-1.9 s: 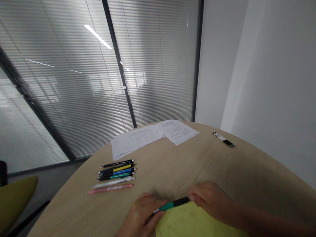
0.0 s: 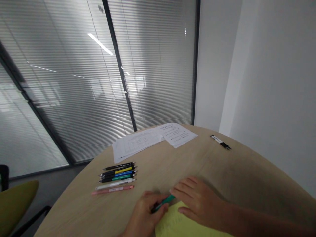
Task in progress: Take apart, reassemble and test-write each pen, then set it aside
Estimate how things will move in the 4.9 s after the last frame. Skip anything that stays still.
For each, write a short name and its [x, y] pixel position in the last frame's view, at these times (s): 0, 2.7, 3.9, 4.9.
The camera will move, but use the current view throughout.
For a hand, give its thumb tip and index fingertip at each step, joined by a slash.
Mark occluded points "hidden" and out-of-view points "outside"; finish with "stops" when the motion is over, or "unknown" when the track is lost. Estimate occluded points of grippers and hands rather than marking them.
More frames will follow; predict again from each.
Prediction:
green pen with black grip: [169, 199] [230, 167] [219, 170] [223, 175]
left hand: [165, 204]/[170, 206] outside outside/[204, 229] outside/[206, 234]
right hand: [177, 207]/[170, 194] [228, 144]/[223, 155] [216, 151]/[208, 167] [202, 180]/[208, 183]

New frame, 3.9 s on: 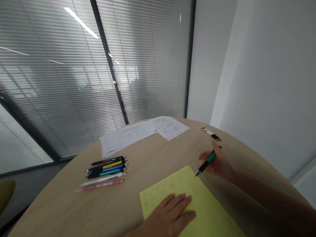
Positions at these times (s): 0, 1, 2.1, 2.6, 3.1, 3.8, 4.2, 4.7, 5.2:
green pen with black grip: [209, 161] [212, 165] [211, 163] [210, 161] [212, 157] [220, 154] [222, 153] [216, 155] [205, 146]
yellow sheet of paper: [190, 207] [190, 207] [190, 207] [190, 207] [196, 207] [202, 211] [201, 194] stops
left hand: [186, 234]/[193, 215] [186, 235]/[195, 219] outside/[196, 220] outside/[199, 226] [174, 220]/[181, 189] [172, 217]/[182, 193] [158, 191]/[163, 171] [158, 191]/[162, 172] unknown
right hand: [207, 143]/[199, 158] [193, 170]/[198, 173] [195, 170]/[201, 172] [196, 157]/[193, 161] [204, 142]/[200, 148] [217, 133]/[217, 147] [221, 130]/[222, 146] [204, 146]/[207, 147] [197, 138]/[196, 136]

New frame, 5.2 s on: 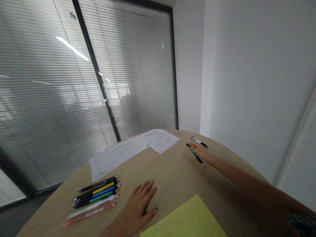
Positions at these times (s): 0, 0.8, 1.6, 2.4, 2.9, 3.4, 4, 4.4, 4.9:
green pen with black grip: [196, 155] [194, 148] [195, 147] stops
right hand: [189, 148]/[188, 147] [194, 150]/[195, 149] [201, 152]/[202, 152] [201, 148]/[202, 148] [200, 149]/[201, 149] [186, 165]/[186, 168] stops

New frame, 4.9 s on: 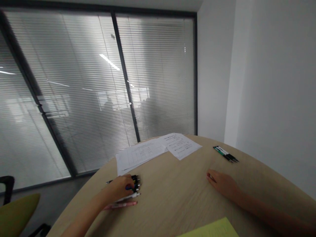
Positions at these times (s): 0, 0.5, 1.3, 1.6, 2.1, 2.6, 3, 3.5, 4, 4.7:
green pen with black grip: hidden hidden [136, 178] [132, 176] [146, 179] [142, 187] [142, 185] [137, 180] [136, 178] [123, 170]
pink pen: [118, 205] [118, 205] [118, 205] [118, 205] [118, 205] [118, 205] [118, 205] hidden hidden [135, 193]
right hand: [210, 176]/[210, 180] [210, 176]/[211, 180] [210, 177]/[210, 179] [210, 176]/[211, 179] [210, 177]/[211, 179] [210, 177]/[211, 179] [211, 177]/[211, 179] outside outside [155, 188]/[156, 188]

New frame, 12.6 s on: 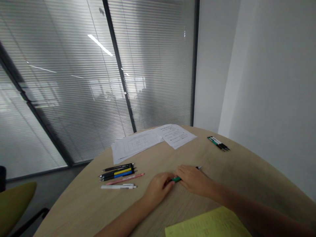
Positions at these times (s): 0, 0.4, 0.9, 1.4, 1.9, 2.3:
green pen with black grip: [185, 176] [175, 165] [177, 165] [177, 165] [178, 166] [174, 165]
left hand: [173, 184]/[175, 179] [163, 170]/[165, 168] [166, 174]/[167, 170] [166, 172]/[166, 173] [168, 173]/[165, 181] [162, 164]/[162, 175]
right hand: [181, 179]/[178, 180] [185, 162]/[185, 161] [189, 156]/[192, 162] [188, 156]/[191, 162] [188, 158]/[190, 163] [187, 162]/[187, 160]

